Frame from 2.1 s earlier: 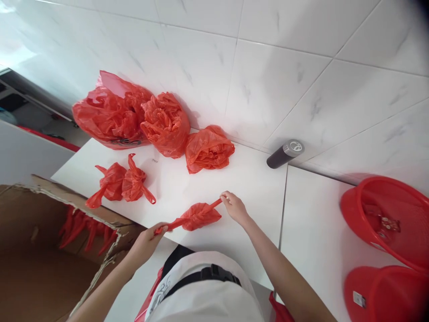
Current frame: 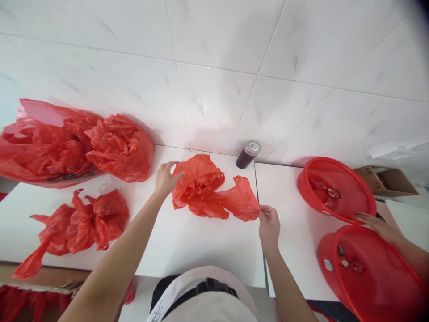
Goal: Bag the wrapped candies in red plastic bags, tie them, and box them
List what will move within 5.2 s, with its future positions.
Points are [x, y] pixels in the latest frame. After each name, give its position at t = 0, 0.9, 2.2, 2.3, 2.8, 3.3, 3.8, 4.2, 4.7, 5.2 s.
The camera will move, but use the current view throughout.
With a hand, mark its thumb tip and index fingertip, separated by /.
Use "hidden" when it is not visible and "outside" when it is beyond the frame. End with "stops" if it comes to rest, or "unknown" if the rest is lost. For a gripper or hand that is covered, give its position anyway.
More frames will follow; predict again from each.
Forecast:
red plastic bag: [241, 199] [247, 211] [211, 243] [213, 241] [210, 232] [206, 235] [208, 238] [210, 236] [211, 235] [205, 233]
red plastic basket: [337, 190] [337, 190] [337, 190] [337, 190] [294, 195] [264, 200] stops
bunch of wrapped candies: [327, 194] [327, 194] [327, 194] [327, 194] [287, 200] [255, 198] [254, 195] [253, 194] [253, 189] [207, 234]
left hand: [184, 174]/[180, 169] [205, 182]/[207, 183] [194, 262]/[185, 238] [197, 259]/[194, 245] [191, 237]/[188, 247] [187, 235]/[178, 251] [188, 237]/[182, 252] [187, 233]/[185, 247] [187, 231]/[185, 244] [184, 224]/[188, 224]
right hand: [261, 211]/[261, 208] [267, 210]/[270, 209] [230, 254]/[230, 248] [230, 258]/[227, 244] [263, 210]/[264, 201] [246, 190]/[258, 184] [248, 193]/[252, 187] [252, 192]/[252, 187] [247, 186]/[246, 182] [222, 218]/[218, 210]

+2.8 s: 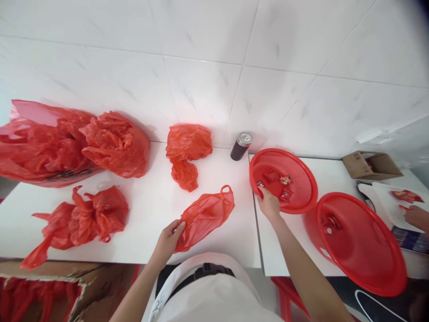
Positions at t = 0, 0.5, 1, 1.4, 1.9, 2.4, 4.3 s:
red plastic bag: [204, 217] [200, 222] [203, 224] [205, 222] [206, 221] [200, 220] [187, 256]
red plastic basket: [284, 181] [257, 187] stops
bunch of wrapped candies: [277, 185] [248, 186] [247, 183] [246, 183] [245, 178] [202, 220] hidden
left hand: [186, 222]/[184, 232] [183, 221]/[175, 236] [184, 223]/[179, 237] [183, 219]/[182, 233] [182, 218]/[182, 231] [180, 211]/[184, 213] [195, 254]/[195, 261]
right hand: [255, 196]/[256, 188] [239, 179]/[251, 174] [242, 182]/[245, 176] [246, 181]/[245, 177] [240, 175]/[239, 172] [215, 203]/[211, 197] [178, 269]/[176, 255]

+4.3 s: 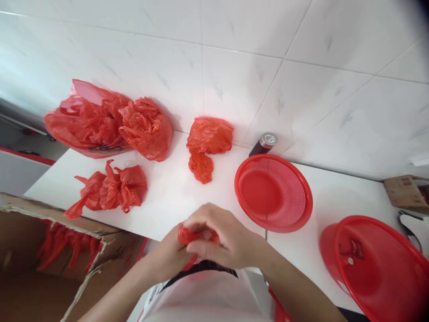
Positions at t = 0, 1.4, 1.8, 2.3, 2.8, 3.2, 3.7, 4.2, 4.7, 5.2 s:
red plastic bag: [198, 240] [186, 213] [158, 210] [148, 200] stops
red plastic bag: [201, 166] [201, 166] [201, 166] [201, 166] [204, 167] [215, 200] [209, 195] [210, 188] [215, 204] [212, 225]
red plastic basket: [379, 270] [379, 270] [379, 270] [379, 270] [379, 270] [379, 270] [379, 270] [379, 270] [379, 270] [387, 290]
red plastic basket: [273, 192] [273, 192] [273, 192] [294, 187] [384, 201] stops
left hand: [206, 240]/[205, 246] [148, 230]/[155, 235] [137, 209]/[147, 206] [178, 206]/[178, 202] [210, 184]/[210, 181] [198, 197]/[203, 202] [200, 208]/[190, 196] [214, 224]/[213, 202] [184, 199]/[184, 201] [187, 218]/[184, 201]
right hand: [192, 248]/[191, 235] [218, 201]/[215, 209] [230, 212]/[232, 202] [260, 208]/[264, 199] [226, 207]/[224, 204] [227, 199]/[224, 198] [227, 199]/[224, 207] [223, 200]/[212, 209] [237, 203]/[234, 200] [319, 238]/[341, 237]

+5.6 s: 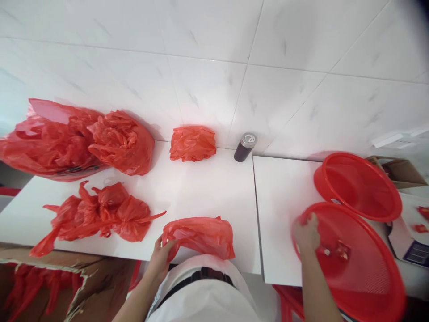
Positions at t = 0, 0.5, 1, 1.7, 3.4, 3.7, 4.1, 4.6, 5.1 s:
red plastic bag: [200, 236] [209, 234] [212, 234] [215, 230] [189, 236] [186, 237] [199, 252] [183, 261] [190, 266]
red plastic basket: [349, 259] [288, 208] stops
bunch of wrapped candies: [337, 250] [266, 197] [263, 206] [265, 195] [199, 233] [191, 237] hidden hidden hidden
left hand: [176, 237]/[169, 231] [174, 234]/[172, 235] [183, 232]/[182, 231] [189, 223]/[189, 223] [162, 237]/[165, 234] unknown
right hand: [293, 216]/[311, 211] [270, 194]/[281, 187] [258, 213]/[256, 201] [263, 194]/[264, 190] [233, 227]/[236, 230] [239, 221]/[241, 227] [228, 240]/[223, 244] [207, 251]/[210, 255] [193, 241]/[184, 237]

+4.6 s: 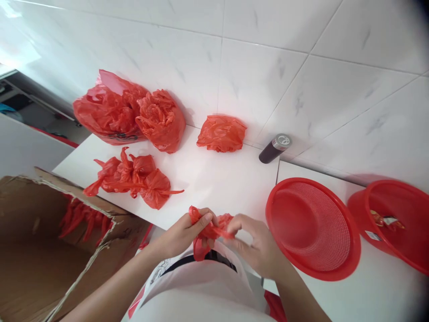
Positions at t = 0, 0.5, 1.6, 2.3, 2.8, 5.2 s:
red plastic bag: [208, 233] [208, 239] [152, 247] [76, 245] hidden hidden
left hand: [212, 215]/[217, 230] [203, 224]/[212, 229] [118, 237]/[123, 238] [67, 242]/[77, 241] unknown
right hand: [227, 233]/[228, 237] [212, 220]/[203, 216] [168, 249]/[164, 249] [96, 208]/[103, 209] [100, 221]/[93, 216] [104, 217]/[93, 218]

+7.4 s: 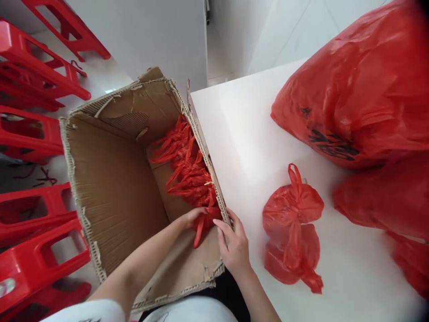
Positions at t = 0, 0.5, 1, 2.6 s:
red plastic bag: [293, 207] [293, 207] [305, 204] [158, 145]
left hand: [213, 209]/[215, 213] [205, 199]/[207, 199] [310, 219]/[298, 206] [311, 264]/[295, 230]
right hand: [223, 231]/[214, 220] [223, 231]/[213, 220] [221, 231]/[227, 211] [222, 221]/[225, 207]

